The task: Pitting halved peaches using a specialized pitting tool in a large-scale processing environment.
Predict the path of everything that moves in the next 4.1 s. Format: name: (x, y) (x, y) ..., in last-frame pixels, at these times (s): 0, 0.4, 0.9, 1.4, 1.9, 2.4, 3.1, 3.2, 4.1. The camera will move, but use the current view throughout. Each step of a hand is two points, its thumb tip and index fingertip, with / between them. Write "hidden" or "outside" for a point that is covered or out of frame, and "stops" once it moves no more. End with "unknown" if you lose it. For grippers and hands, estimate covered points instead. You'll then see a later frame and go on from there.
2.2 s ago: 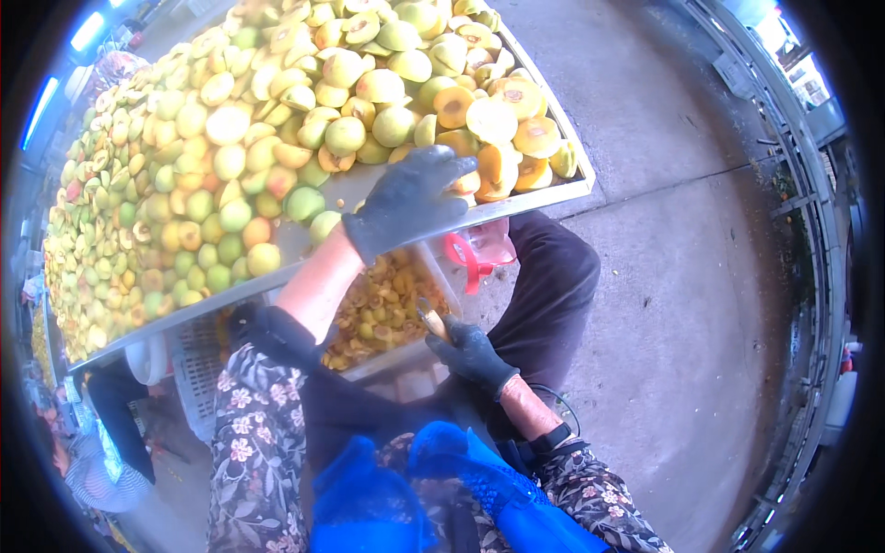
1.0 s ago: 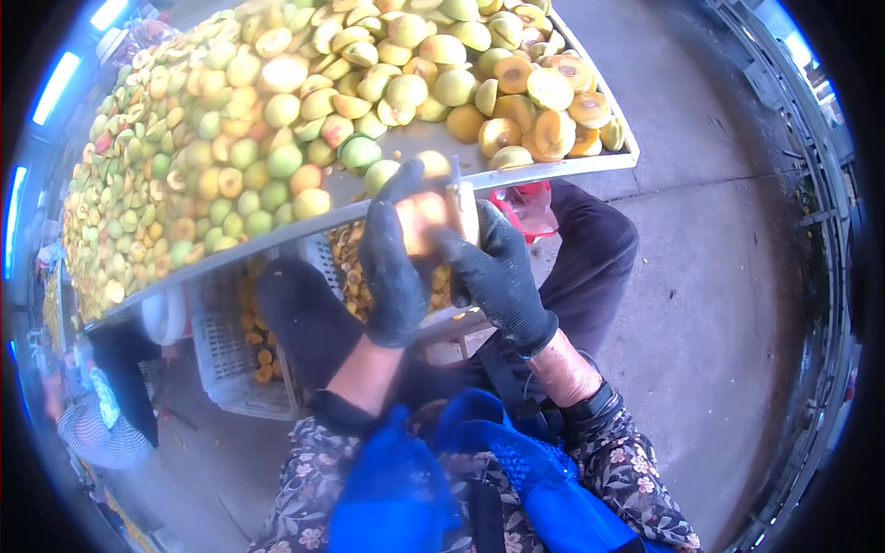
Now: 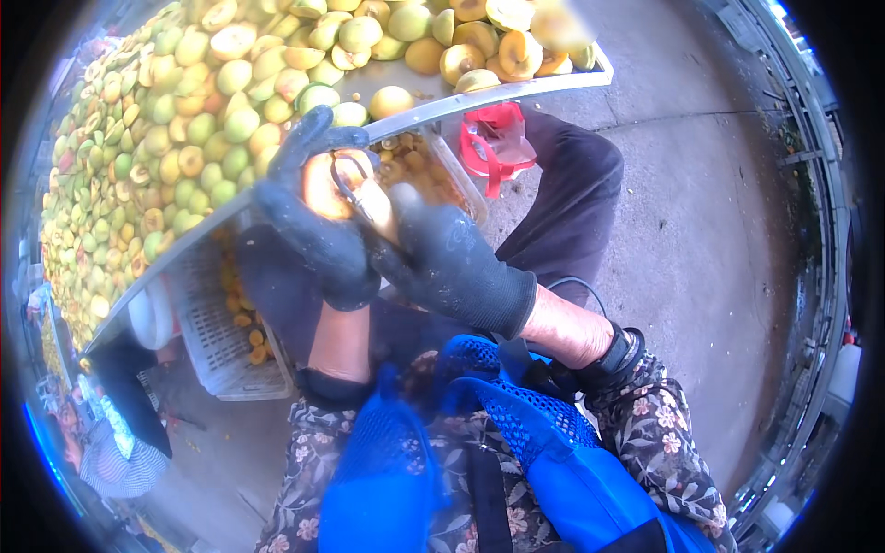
wooden-handled pitting tool: (371, 205) (360, 214) (370, 227) (360, 230) (430, 207) (346, 257) (430, 209) (443, 210) (470, 204)
reddish-orange peach half: (332, 184) (330, 185) (342, 194) (337, 198) (284, 205) (320, 259) hidden hidden hidden
golden peach half: (391, 104) (391, 104) (391, 104) (391, 104) (391, 104) (391, 104) (391, 104) (391, 104) (323, 86)
left hand: (330, 155)/(321, 117) (336, 149)/(320, 124) (243, 163)/(368, 118) (264, 170)/(356, 146) (232, 201)/(280, 161) (271, 241)/(319, 218) (179, 291)/(181, 279) (173, 255)/(163, 248) (365, 83)/(327, 45)
right hand: (376, 255)/(372, 193) (369, 260)/(380, 212) (382, 263)/(383, 221) (372, 267)/(368, 248) (439, 220)/(451, 210) (345, 276)/(335, 252) (419, 228)/(428, 225) (432, 229)/(438, 225) (459, 219)/(464, 203)

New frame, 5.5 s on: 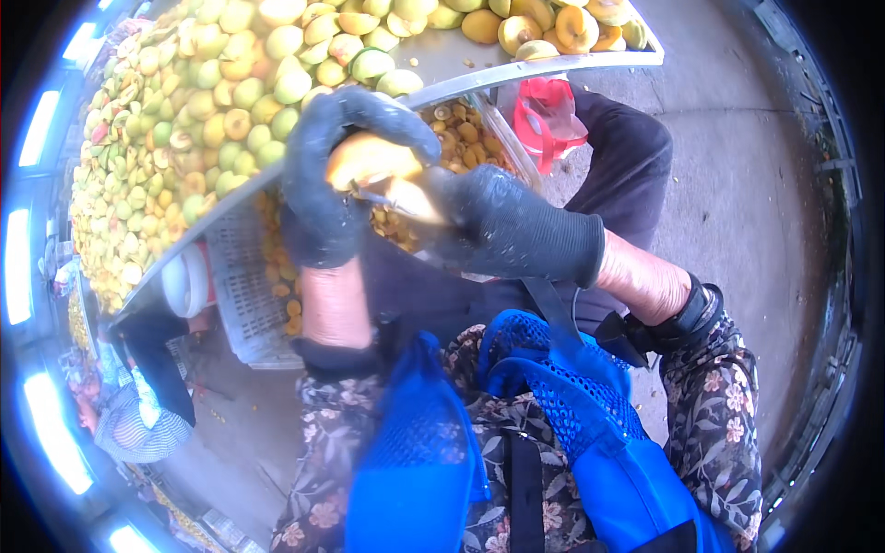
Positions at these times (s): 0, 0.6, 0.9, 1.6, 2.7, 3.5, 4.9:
wooden-handled pitting tool: (408, 199) (422, 175) (498, 173) (495, 196) (490, 174) (407, 138) (395, 174)
golden peach half: (369, 160) (371, 122) (316, 164) hidden hidden hidden hidden
yellow-green peach half: (400, 84) (400, 84) (400, 84) (385, 91) (328, 103) (363, 153) (367, 147)
left hand: (344, 118)/(385, 119) (340, 101)/(372, 83) (318, 137)/(315, 129) (388, 109)/(400, 95) (283, 91)/(334, 63) (395, 132)/(337, 90) (326, 123)/(355, 115)
right hand: (414, 236)/(422, 219) (437, 199)/(421, 203) (496, 180)/(502, 169) (496, 215)/(506, 203) (484, 200)/(497, 181) (380, 171)/(396, 111) (413, 208)/(417, 189)

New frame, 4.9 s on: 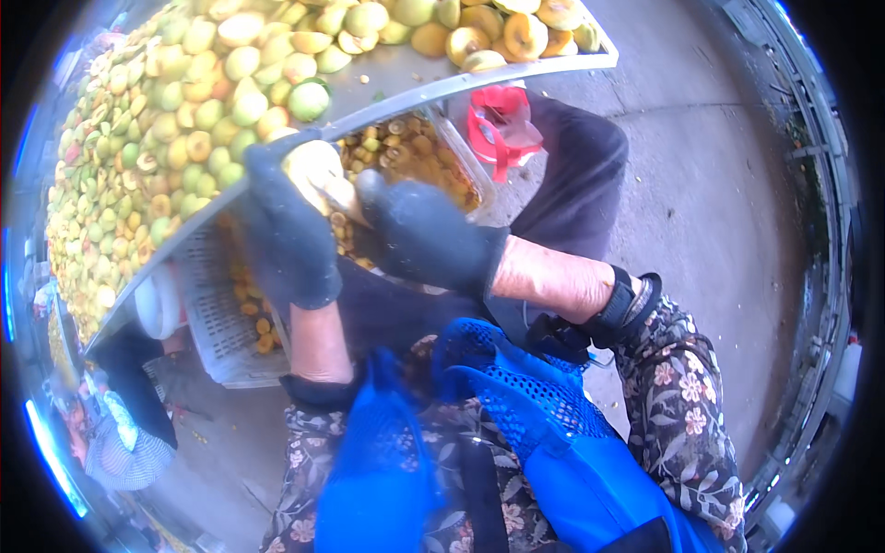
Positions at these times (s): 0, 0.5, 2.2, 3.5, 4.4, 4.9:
wooden-handled pitting tool: (342, 195) (356, 198) (421, 175) (431, 113) (380, 162) (399, 140)
yellow-green peach half: (311, 171) (334, 174) (255, 213) hidden hidden hidden
yellow-green peach half: hidden hidden hidden (360, 131) (338, 144) (331, 178)
left hand: (270, 152)/(301, 140) (291, 142)/(340, 136) (249, 196)/(234, 187) (368, 159)/(370, 72) (350, 161)/(326, 106) (319, 173)/(324, 129)
right hand: (360, 228)/(363, 209) (375, 227)/(371, 206) (424, 199)/(427, 177) (409, 141)/(406, 128) (367, 204)/(364, 156) (372, 178)/(374, 168)

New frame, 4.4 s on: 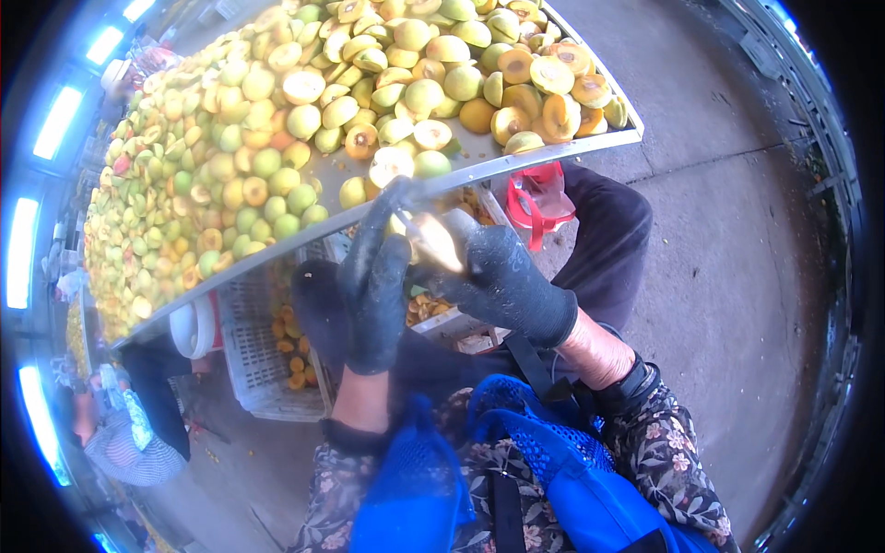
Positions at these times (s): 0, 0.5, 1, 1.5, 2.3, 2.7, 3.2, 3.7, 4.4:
wooden-handled pitting tool: (436, 242) (451, 220) (406, 274) (410, 283) (411, 276) (403, 293) (403, 290) (438, 257) (489, 282)
yellow-green peach half: (402, 225) (395, 254) (366, 267) (383, 271) (392, 268) (387, 268) (386, 262) (357, 253) hidden
left hand: (413, 242)/(392, 188) (387, 250)/(389, 208) (343, 252)/(338, 228) (390, 250)/(362, 228) (369, 227)/(408, 237) (331, 233)/(390, 219) (350, 208)/(406, 210) (352, 225)/(351, 211) (397, 172)/(384, 152)
right hand: (423, 277)/(423, 235) (427, 253)/(428, 242) (424, 306)/(408, 279) (432, 311)/(430, 293) (423, 306)/(430, 283) (412, 322)/(414, 301) (413, 321)/(401, 302) (450, 300)/(430, 287) (489, 297)/(495, 280)

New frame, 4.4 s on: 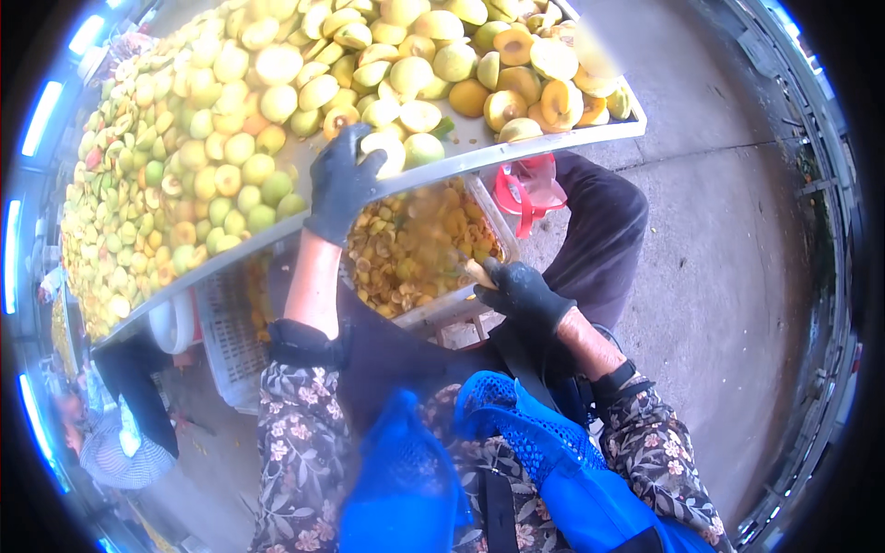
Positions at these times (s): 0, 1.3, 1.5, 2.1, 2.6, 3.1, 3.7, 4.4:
wooden-handled pitting tool: (478, 272) (394, 286) (388, 301) (403, 287) (425, 244) (464, 276) (398, 256) (396, 277)
pale yellow peach half: (383, 152) (363, 279) (366, 295) (385, 273) (315, 253) hidden hidden hidden
yellow peach half: (338, 183) (338, 183) (338, 183) (338, 183) (338, 183) (339, 171) (316, 230) (365, 265)
left hand: (383, 156)/(370, 135) (349, 254)/(329, 209) (354, 259)/(341, 218) (329, 200)/(394, 194) (294, 223)/(293, 201) (342, 173)/(339, 165) (282, 219)/(313, 182) (273, 237)/(366, 204)
right hand: (478, 289)/(484, 271) (406, 319)/(410, 299) (402, 326)/(400, 310) (397, 313)/(405, 325) (444, 269)/(440, 250) (469, 291)/(476, 276) (403, 287)/(408, 253) (399, 315)/(392, 289)

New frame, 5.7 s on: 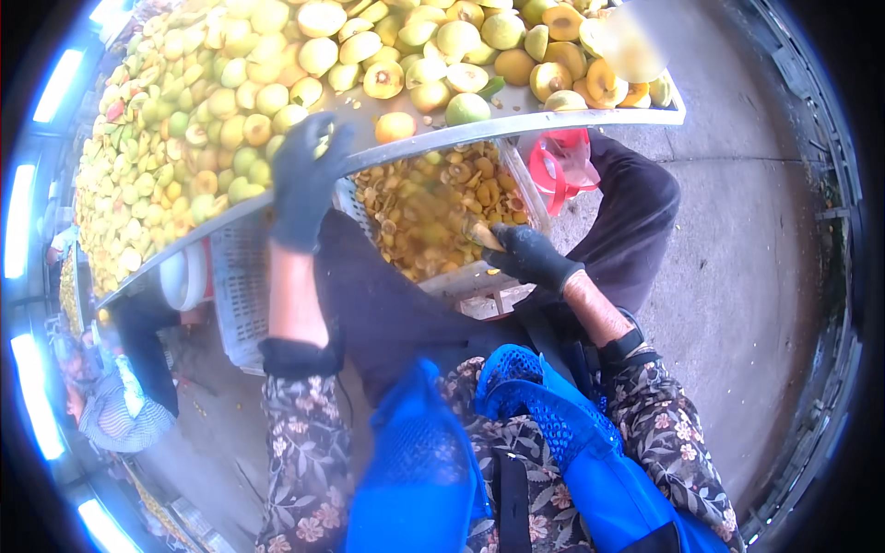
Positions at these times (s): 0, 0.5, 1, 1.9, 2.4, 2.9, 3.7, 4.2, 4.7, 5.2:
wooden-handled pitting tool: (485, 236) (484, 249) (486, 218) (449, 180) (424, 228) (437, 249) (456, 207) (476, 200) (500, 237) (469, 160)
orange peach half: (396, 127) (387, 123) (415, 118) (389, 175) (392, 206) (408, 221) (378, 202) (284, 243) hidden hidden
yellow-orange peach half: (383, 80) (383, 80) (383, 80) (383, 80) (383, 80) (383, 80) (383, 80) (383, 80) (375, 83) (424, 172)
left hand: (338, 131)/(323, 122) (400, 124)/(384, 112) (405, 129)/(392, 101) (359, 154)/(367, 116) (422, 174)/(360, 130) (344, 155)/(419, 163) (304, 159)/(369, 135) (259, 225)/(248, 212) (392, 95)/(369, 68) (442, 208)/(412, 129)
right hand: (488, 254)/(494, 241) (486, 267)/(493, 256) (485, 242)/(489, 236) (435, 211)/(442, 181) (429, 263)/(421, 218) (441, 280)/(441, 274) (456, 237)/(455, 218) (479, 222)/(493, 208) (500, 253)/(509, 242) (448, 176)/(429, 175)

